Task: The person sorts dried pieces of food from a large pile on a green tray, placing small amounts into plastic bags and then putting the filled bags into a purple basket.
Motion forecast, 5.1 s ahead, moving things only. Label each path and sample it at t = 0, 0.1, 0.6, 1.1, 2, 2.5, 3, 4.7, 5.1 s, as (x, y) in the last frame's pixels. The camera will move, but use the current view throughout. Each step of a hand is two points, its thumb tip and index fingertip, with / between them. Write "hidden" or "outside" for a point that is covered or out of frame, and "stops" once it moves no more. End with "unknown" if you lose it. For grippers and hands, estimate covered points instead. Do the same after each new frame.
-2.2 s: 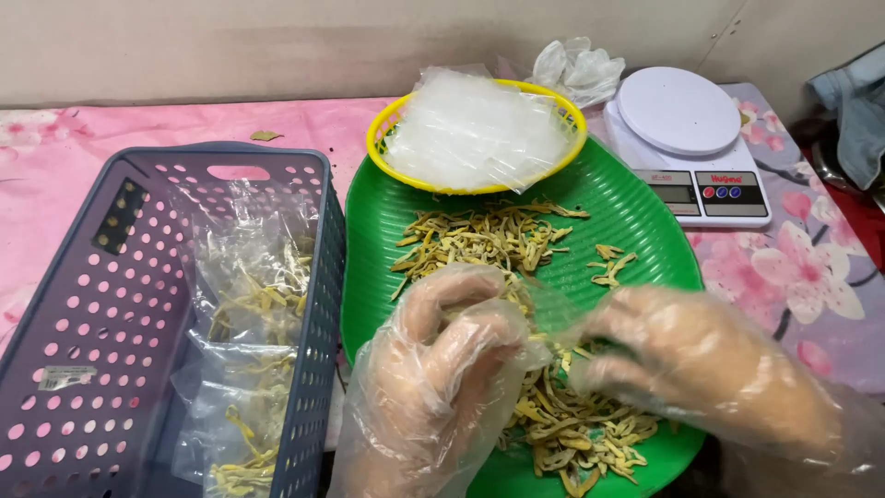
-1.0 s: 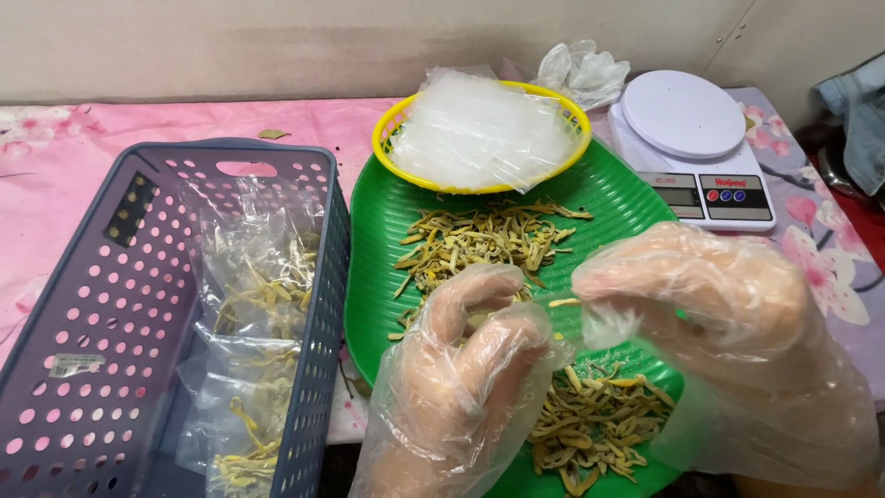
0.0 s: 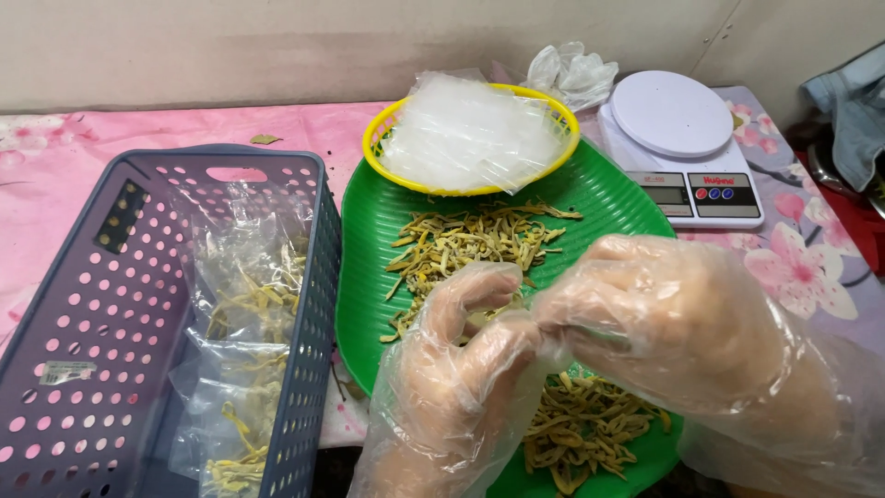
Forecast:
small clear plastic bag: (542, 336) (547, 338) (541, 348) (545, 318) (566, 334) (543, 350) hidden (215, 443) (215, 443)
left hand: (541, 346)/(544, 333) (520, 330)/(515, 285) (519, 330)/(510, 329) (534, 340)/(542, 340) (538, 347)/(537, 354) (516, 372)/(517, 339) unknown
right hand: (540, 329)/(540, 322) (538, 311)/(539, 315) (550, 328)/(524, 292) (570, 308)/(562, 250) (568, 265)/(568, 273) (559, 345)/(556, 340) (537, 335)/(547, 346) (548, 257)/(524, 232) (492, 128)/(504, 69)

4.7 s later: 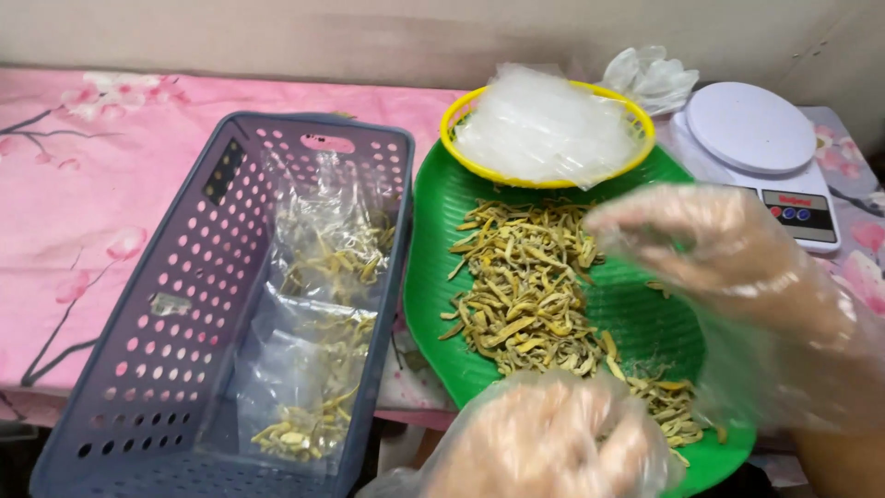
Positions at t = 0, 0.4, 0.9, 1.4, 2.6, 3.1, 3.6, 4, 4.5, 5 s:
small clear plastic bag: hidden (575, 141) (594, 152) (640, 320) (625, 348) (585, 324) (606, 326) (644, 330) stops
pinch of dried food strips: hidden hidden hidden hidden hidden hidden (647, 336) (701, 311) (662, 310) (651, 306)
left hand: (660, 433)/(621, 438) (596, 311)/(572, 239) (586, 310)/(565, 248) (597, 320)/(610, 314) (628, 373)/(637, 348) (552, 321)/(550, 299) (564, 325)/(586, 300) (614, 323)/(624, 302) (618, 321)/(631, 309) (612, 318)/(632, 310)
right hand: (617, 255)/(594, 228) (567, 124)/(586, 67) (600, 127)/(612, 128) (668, 313)/(672, 307) (597, 392)/(657, 361) (626, 417)/(607, 338) (679, 363)/(666, 318) (754, 325)/(725, 289) (715, 292)/(691, 285) (684, 299)/(678, 294)

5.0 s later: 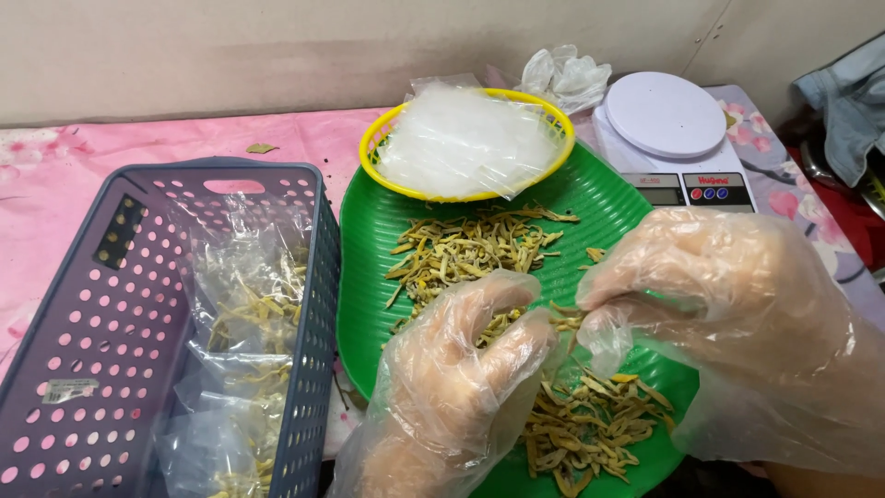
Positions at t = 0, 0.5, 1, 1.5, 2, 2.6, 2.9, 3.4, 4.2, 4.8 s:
small clear plastic bag: (557, 342) (552, 342) (552, 346) (549, 347) (544, 344) (543, 348) (534, 338) (511, 320) (538, 342) (511, 323)
pinch of dried food strips: (567, 317) (552, 326) (559, 333) hidden hidden hidden hidden hidden hidden hidden
left hand: (530, 335)/(547, 325) (534, 332)/(544, 338) (540, 331)/(544, 332) (533, 334)/(545, 331) (524, 343)/(528, 316) (521, 336)/(525, 331) (512, 340)/(513, 326) (495, 324)/(487, 311) (533, 339)/(526, 330) (494, 340)/(487, 328)
right hand: (595, 306)/(592, 300) (574, 300)/(582, 305) (587, 316)/(563, 299) (580, 326)/(559, 317) (583, 389)/(554, 335) (624, 307)/(606, 304) (600, 348)/(575, 312) (519, 377)/(509, 333) (597, 302)/(594, 285) (564, 307)/(560, 293)

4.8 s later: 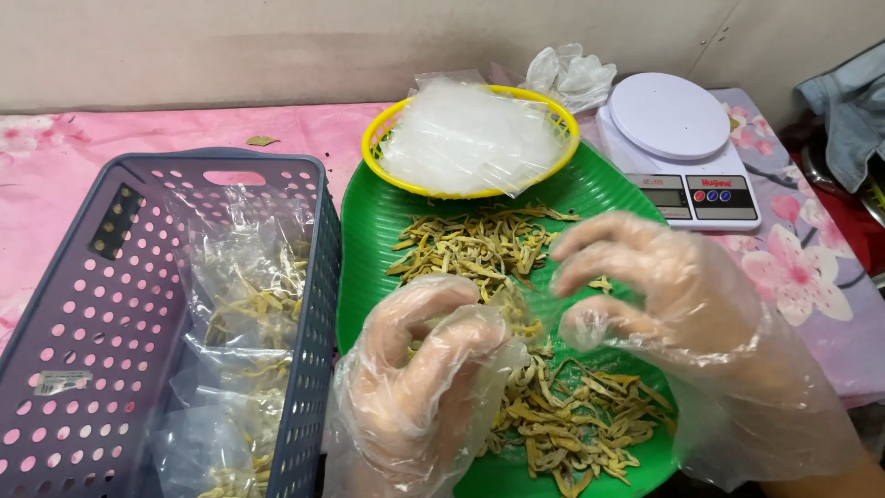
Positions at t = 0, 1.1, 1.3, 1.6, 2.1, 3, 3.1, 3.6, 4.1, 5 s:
small clear plastic bag: (514, 321) (526, 340) (528, 337) (524, 337) (532, 340) (527, 339) (528, 339) (527, 341) (530, 338) (526, 326)
pinch of dried food strips: hidden (569, 322) (610, 304) (606, 309) (597, 322) (542, 343) (539, 346) (557, 326) (578, 304) hidden
left hand: (497, 338)/(491, 326) (514, 372)/(513, 344) (515, 350)/(509, 340) (511, 360)/(496, 341) (527, 350)/(520, 344) (520, 348)/(514, 351) (517, 349)/(512, 345) (520, 372)/(523, 352) (507, 350)/(511, 327) (504, 348)/(510, 339)
right hand: (567, 307)/(562, 293) (593, 336)/(587, 318) (617, 314)/(609, 302) (616, 307)/(618, 295) (607, 309)/(598, 309) (571, 331)/(553, 330) (572, 334)/(547, 331) (553, 344)/(550, 337) (601, 316)/(587, 286) (609, 328)/(604, 292)

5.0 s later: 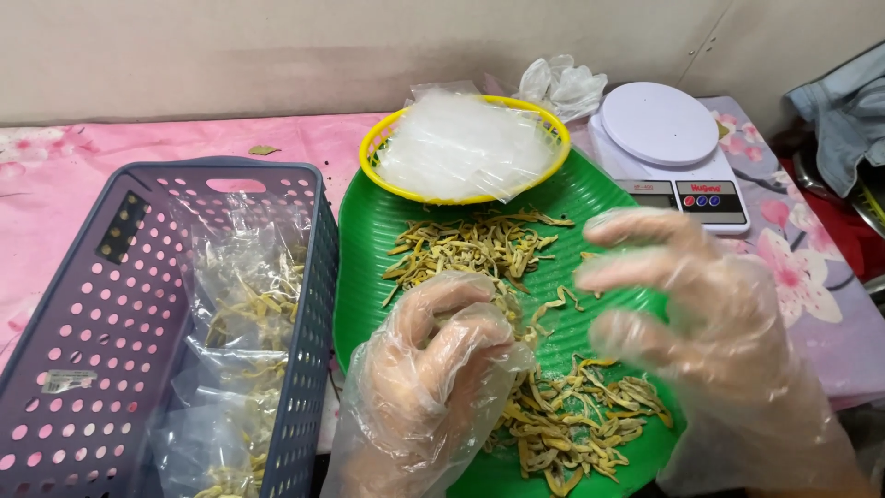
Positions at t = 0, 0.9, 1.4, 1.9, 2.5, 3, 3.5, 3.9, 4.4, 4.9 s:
small clear plastic bag: (517, 328) (494, 347) (500, 354) (505, 354) (511, 330) (514, 348) (526, 461) (177, 466) (213, 473) (193, 468)
left hand: (496, 349)/(502, 341) (478, 359)/(488, 328) (490, 357)/(518, 345) (501, 371)/(517, 347) (517, 360)/(514, 357) (496, 359)/(508, 370) outside/(465, 460) outside outside/(136, 497) (173, 492)/(148, 429)
right hand: (597, 329)/(592, 294) (525, 362)/(501, 333) (552, 344)/(497, 333) (527, 384)/(508, 372) (539, 313)/(534, 314) (523, 318)/(521, 322) (535, 329)/(545, 333) (538, 319)/(545, 322) (530, 327)/(538, 325) (533, 339)/(530, 328)

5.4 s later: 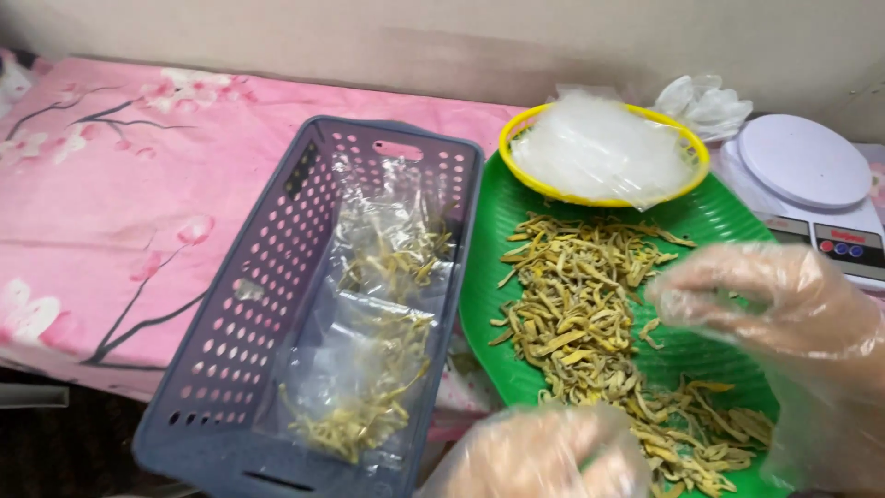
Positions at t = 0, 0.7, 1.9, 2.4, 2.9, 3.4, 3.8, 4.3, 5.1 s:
small clear plastic bag: hidden (618, 185) (670, 353) (662, 341) (683, 357) (681, 356) (662, 364) (634, 357) (630, 347)
left hand: outside/(613, 492) (626, 362)/(626, 357) (648, 345)/(648, 344) (631, 330)/(628, 329) (635, 373)/(700, 347) (626, 342)/(630, 320) (637, 368)/(637, 367) (636, 346)/(603, 285) (650, 398)/(602, 284)
right hand: (679, 324)/(658, 292) (622, 162)/(621, 159) (695, 372)/(723, 336) (687, 379)/(710, 349) (681, 369)/(725, 356) (722, 437)/(687, 332) (697, 377)/(695, 363) (692, 336)/(677, 352) (685, 388)/(686, 332)

